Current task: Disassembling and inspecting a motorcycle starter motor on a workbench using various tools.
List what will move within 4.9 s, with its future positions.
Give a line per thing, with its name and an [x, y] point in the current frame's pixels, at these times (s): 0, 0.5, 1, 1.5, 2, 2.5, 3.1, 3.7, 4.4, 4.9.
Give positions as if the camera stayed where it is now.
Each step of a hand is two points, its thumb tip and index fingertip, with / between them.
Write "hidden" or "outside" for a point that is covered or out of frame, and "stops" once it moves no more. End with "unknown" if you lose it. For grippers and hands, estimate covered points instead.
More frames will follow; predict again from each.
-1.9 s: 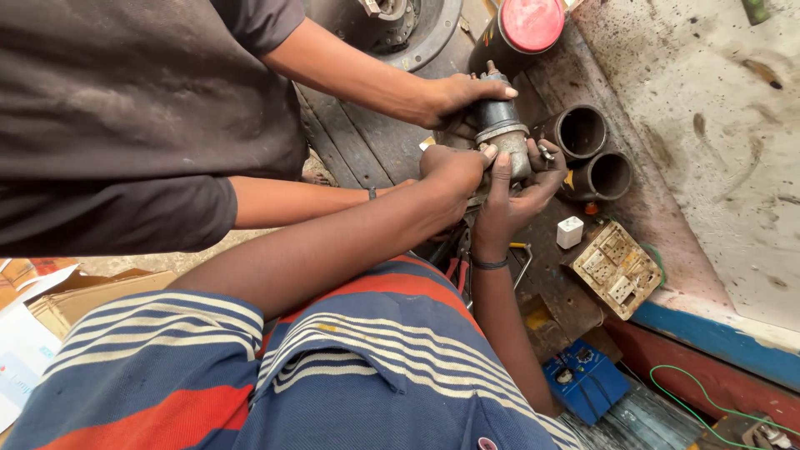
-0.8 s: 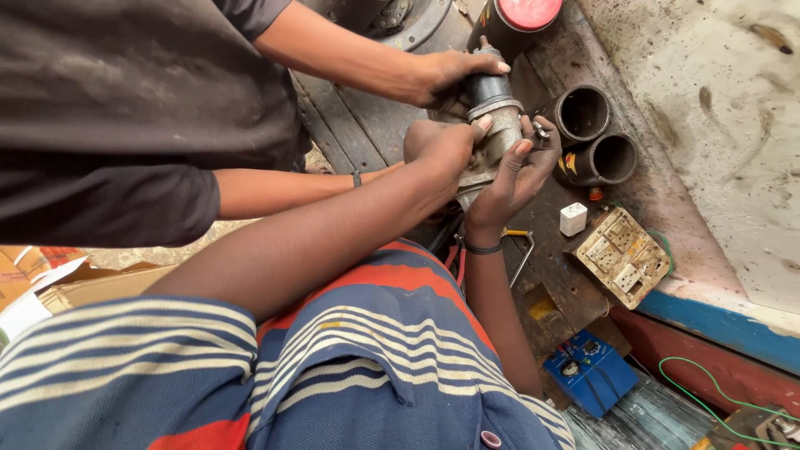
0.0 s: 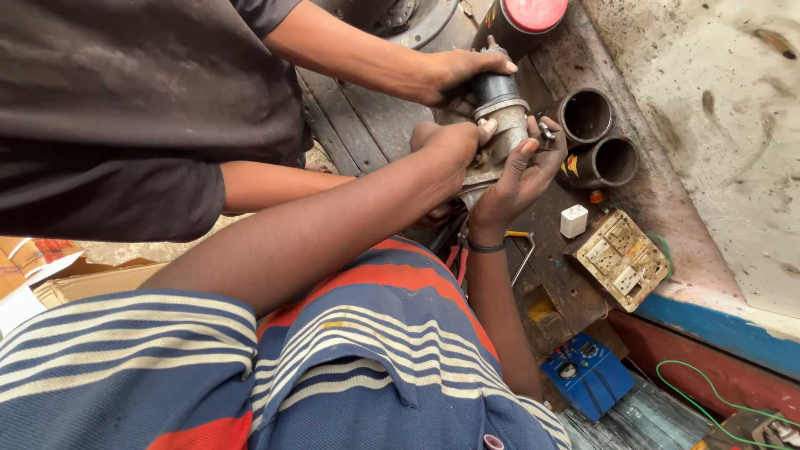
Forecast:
starter motor with copper armature: [490, 148] [496, 141] [483, 156] [486, 147] [484, 152] [508, 150] [503, 156] [511, 143] [490, 163] [488, 162]
black cylindrical solenoid: [495, 85] [493, 81] [498, 81] [506, 81] [511, 90] [507, 95] [519, 93] [521, 91] [513, 94] [509, 91]
small steel spanner: [545, 130] [542, 125] [560, 159] [491, 161] [494, 140] [456, 141] [481, 151] [474, 159] [539, 143] [500, 151]
left hand: [492, 122]/[479, 131] [487, 122]/[473, 135] [458, 125]/[463, 135] [477, 130]/[478, 126] [482, 143]/[486, 141] [468, 148]/[481, 143] [473, 133]/[492, 144] [473, 127]/[497, 137] [480, 140]/[491, 118] [484, 149]/[488, 117]
right hand: [535, 142]/[546, 121] [529, 138]/[544, 117] [547, 152]/[562, 143] [466, 172]/[481, 166] [475, 138]/[492, 130] [443, 147]/[458, 129] [442, 186]/[440, 172] [466, 168]/[469, 152] [547, 154]/[555, 144] [494, 145]/[493, 138]

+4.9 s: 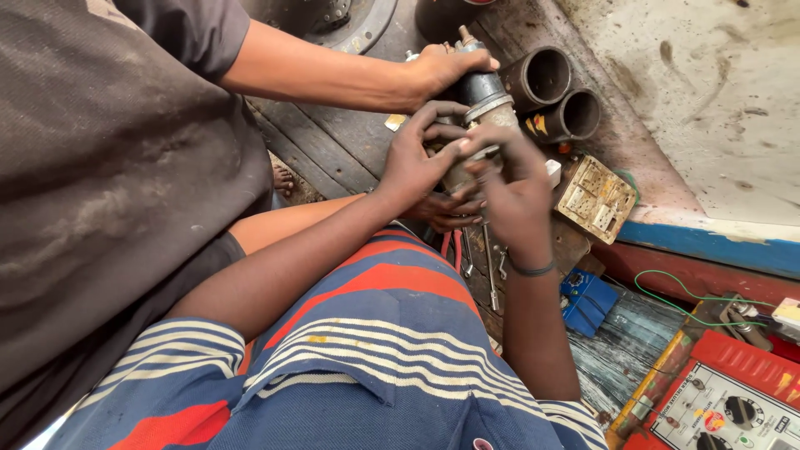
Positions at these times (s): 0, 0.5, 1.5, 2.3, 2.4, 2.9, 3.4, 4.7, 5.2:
starter motor with copper armature: [472, 157] [482, 147] [475, 161] [482, 149] [482, 149] [487, 141] [480, 146] [472, 143] [468, 153]
black cylindrical solenoid: [480, 84] [480, 84] [473, 85] [476, 73] [476, 73] [481, 71] [481, 73] [490, 71] [480, 79]
small steel spanner: [485, 155] [440, 161] [524, 214] [576, 118] [570, 94] [546, 91] [545, 92] [549, 98] [511, 206]
left hand: [466, 146]/[463, 113] [436, 119]/[462, 110] [483, 124]/[458, 112] [470, 112]/[450, 110] [479, 119]/[450, 107] [480, 117]/[451, 111] [480, 110]/[461, 105] [463, 88]/[452, 98] [451, 108]/[415, 88]
right hand: [478, 150]/[476, 144] [428, 181]/[415, 168] [510, 210]/[519, 202] [559, 112]/[567, 106] [554, 90]/[561, 83] [533, 89]/[540, 83] [531, 89]/[536, 83] [500, 98]/[542, 89] [506, 197]/[493, 210]

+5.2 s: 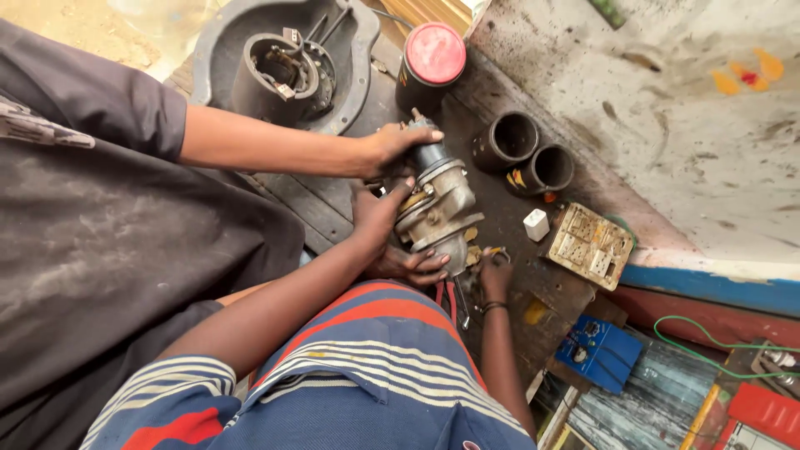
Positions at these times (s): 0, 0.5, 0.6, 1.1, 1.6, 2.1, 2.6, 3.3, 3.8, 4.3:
starter motor with copper armature: [431, 215] [440, 209] [439, 218] [446, 207] [448, 214] [445, 215] [436, 209] [434, 163] [431, 160] [431, 155]
black cylindrical solenoid: [429, 153] [441, 147] [445, 152] [452, 135] [458, 143] [456, 142] [444, 150] [439, 125] [440, 120] [442, 113]
left hand: [408, 180]/[377, 168] [425, 179]/[426, 174] [439, 163]/[440, 166] [435, 182]/[436, 173] [440, 189]/[434, 175] [437, 189]/[421, 171] [432, 132]/[433, 134] [437, 96]/[432, 107] [446, 100]/[426, 102] [444, 96]/[430, 104]
right hand: [489, 246]/[480, 260] [465, 146]/[467, 126] [431, 161]/[446, 140] [437, 144]/[463, 136] [435, 153]/[456, 133] [432, 149]/[455, 128] [486, 144]/[461, 133] [476, 123]/[459, 110] [474, 154]/[464, 155] [471, 163]/[464, 160]

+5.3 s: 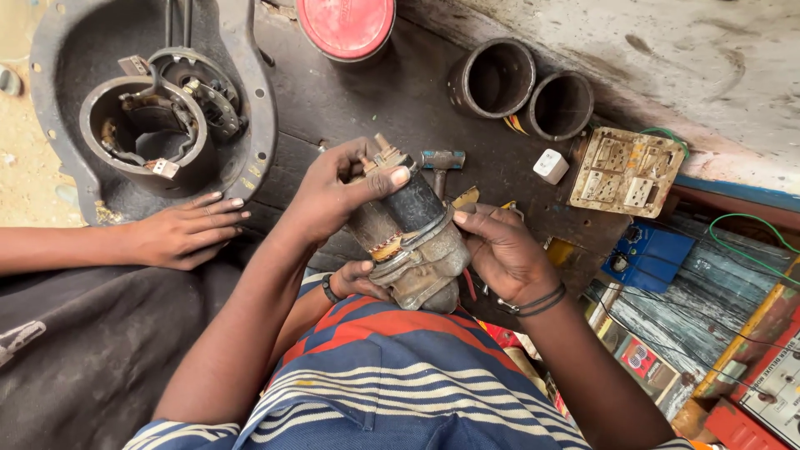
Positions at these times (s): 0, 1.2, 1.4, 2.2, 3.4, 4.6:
starter motor with copper armature: [410, 257] [421, 278] [423, 281] [420, 282] [419, 267] [408, 262]
black cylindrical solenoid: [409, 198] [394, 180] [392, 178] [396, 175] [321, 125] [191, 116]
left hand: [399, 180]/[391, 177] [395, 196]/[391, 186] [391, 201]/[394, 191] [400, 201]/[393, 190] [278, 130]/[304, 127] [254, 229]/[236, 224]
right hand: [462, 214]/[451, 215] [470, 227]/[461, 228] [474, 224]/[460, 227] [471, 226]/[464, 228] [480, 230]/[475, 237] [508, 223]/[489, 218]

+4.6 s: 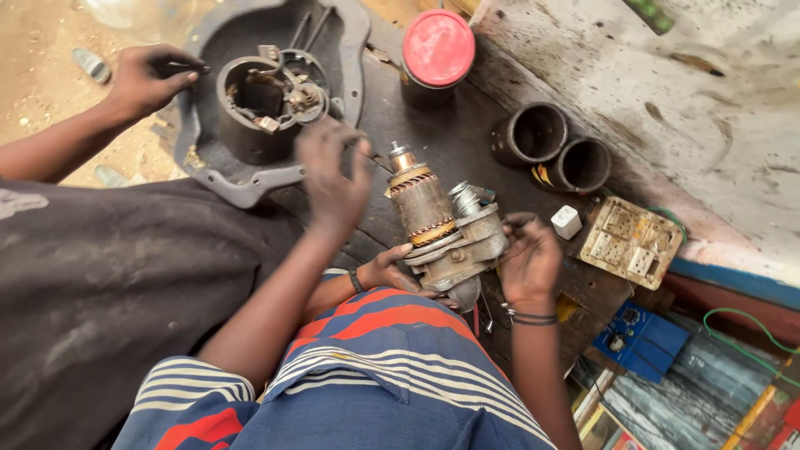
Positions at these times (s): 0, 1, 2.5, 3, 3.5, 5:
starter motor with copper armature: [442, 243] [452, 236] [474, 331] [463, 316] [452, 303] [453, 295]
steel coil spring: [465, 200] [491, 240] [565, 347] [378, 313] hidden hidden
silver solenoid plunger: [462, 196] [489, 234] [494, 367] [487, 355] [481, 344] [485, 339]
left hand: [364, 145]/[355, 137] [395, 151]/[455, 164] [474, 320]/[495, 284] [466, 271]/[468, 252] [439, 286]/[462, 258] [427, 276]/[460, 249]
right hand: [531, 229]/[517, 221] [466, 257]/[502, 241] [550, 352]/[548, 333] [376, 364]/[411, 326] unknown

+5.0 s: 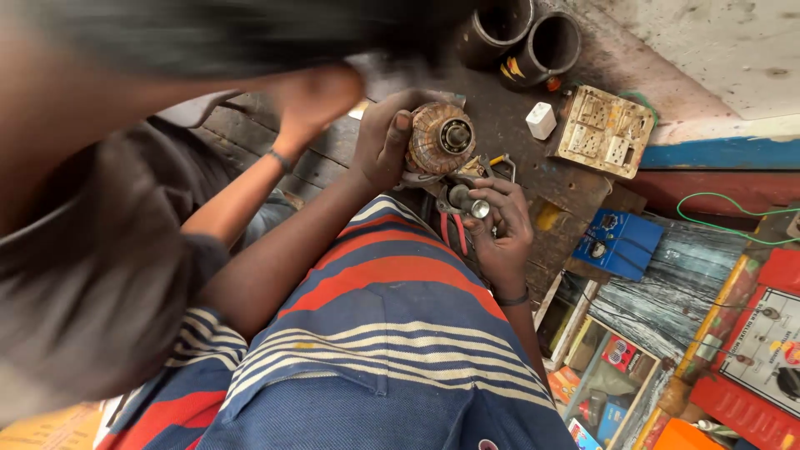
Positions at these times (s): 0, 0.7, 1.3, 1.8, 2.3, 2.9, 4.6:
starter motor with copper armature: [435, 148] [443, 153] [441, 154] [443, 150] [450, 174] [445, 171] [418, 152]
silver solenoid plunger: [475, 206] [476, 200] [486, 208] [477, 208] [468, 208] [550, 219] hidden
left hand: [403, 116]/[439, 101] [405, 113]/[442, 101] [394, 74]/[435, 88] [408, 94]/[445, 90] [417, 110]/[448, 115] [408, 133]/[441, 126] outside
right hand: [463, 214]/[474, 190] [471, 207]/[485, 190] [472, 205]/[491, 193] [474, 193]/[476, 183] [460, 211]/[464, 195] [575, 218]/[550, 203] [497, 226]/[479, 231]

